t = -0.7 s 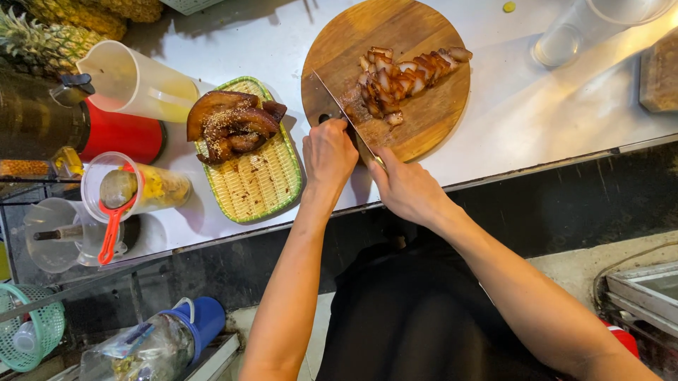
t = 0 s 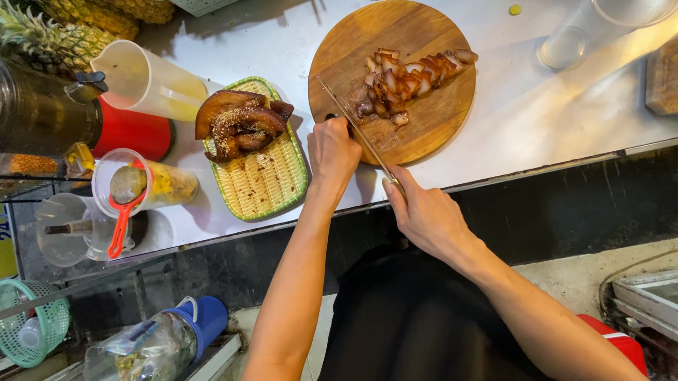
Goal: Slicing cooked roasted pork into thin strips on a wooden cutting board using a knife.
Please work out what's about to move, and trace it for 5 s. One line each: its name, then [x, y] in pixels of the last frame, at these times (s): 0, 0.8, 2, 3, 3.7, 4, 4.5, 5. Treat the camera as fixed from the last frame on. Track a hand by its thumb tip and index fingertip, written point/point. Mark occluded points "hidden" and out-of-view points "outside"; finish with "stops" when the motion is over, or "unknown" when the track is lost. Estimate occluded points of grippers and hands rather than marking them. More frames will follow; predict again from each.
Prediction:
kitchen knife: [359, 133] [347, 114] [374, 124] [359, 121] [370, 137] [361, 127] [367, 126] [359, 118]
left hand: [349, 133]/[349, 132] [347, 132]/[350, 131] [354, 129]/[357, 118] [354, 131]/[355, 127] stops
right hand: [389, 186]/[392, 164] [375, 167]/[379, 149] [399, 179]/[405, 159] [389, 172]/[392, 150] [401, 186]/[403, 163] [394, 179]/[396, 157] [400, 173]/[402, 159] [392, 172]/[395, 151]

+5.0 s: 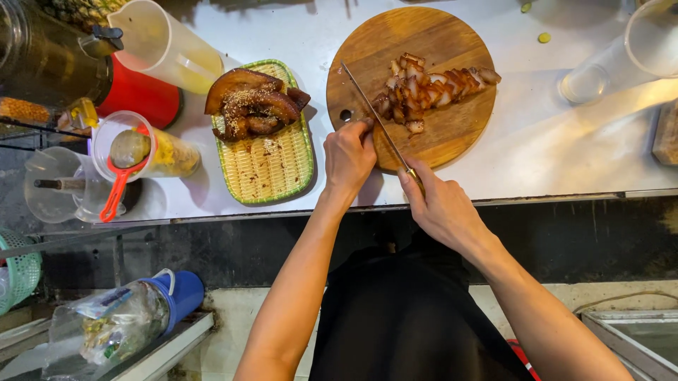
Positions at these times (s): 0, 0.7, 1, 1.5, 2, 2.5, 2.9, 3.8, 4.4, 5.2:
kitchen knife: [378, 119] [377, 123] [370, 111] [376, 124] [382, 136] [405, 116] [439, 103] [506, 104] [485, 98] [377, 124]
left hand: [369, 131]/[371, 123] [367, 133]/[369, 128] [367, 133]/[369, 125] [365, 132]/[366, 125] [366, 134]/[367, 127] [361, 116]/[362, 111] [366, 107]/[365, 92] [352, 97]/[353, 79] [384, 106]/[382, 94] [367, 134]/[370, 124]
right hand: [403, 178]/[407, 157] [402, 178]/[407, 157] [396, 167]/[401, 148] [402, 182]/[406, 162] [406, 190]/[410, 176] [427, 175]/[428, 162] [452, 169]/[458, 148] [508, 154]/[521, 136] [488, 155]/[500, 135] [399, 183]/[405, 168]

